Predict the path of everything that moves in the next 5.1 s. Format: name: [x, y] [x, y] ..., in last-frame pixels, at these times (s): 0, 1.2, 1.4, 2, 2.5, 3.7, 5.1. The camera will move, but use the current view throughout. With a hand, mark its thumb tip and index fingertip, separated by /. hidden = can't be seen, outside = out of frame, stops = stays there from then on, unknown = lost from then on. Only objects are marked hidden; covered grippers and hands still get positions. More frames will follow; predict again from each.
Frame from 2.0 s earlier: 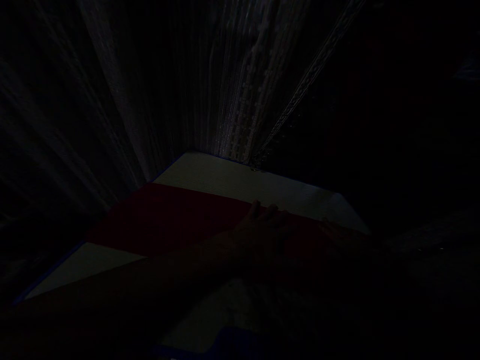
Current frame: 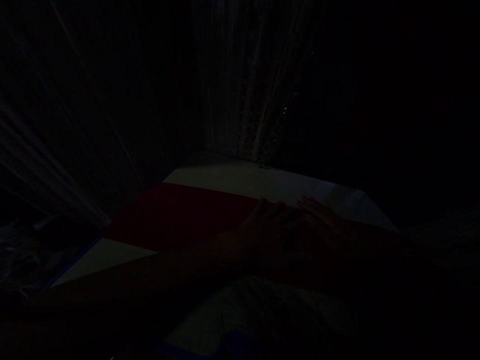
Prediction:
right hand: [305, 217]/[295, 205] [304, 217]/[295, 206] [303, 218]/[294, 206] [302, 218]/[294, 206] [302, 220]/[294, 204] [293, 230]/[283, 204] [299, 224]/[288, 204]

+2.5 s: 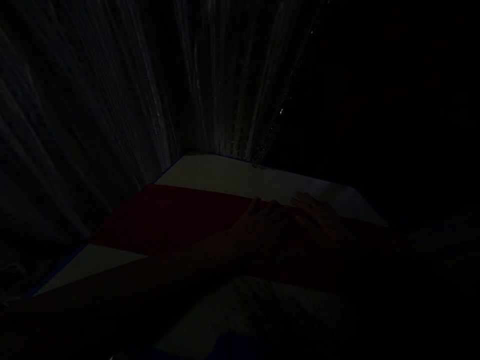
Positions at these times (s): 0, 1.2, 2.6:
right hand: [296, 218]/[288, 202] [287, 229]/[278, 203] [293, 222]/[282, 203]

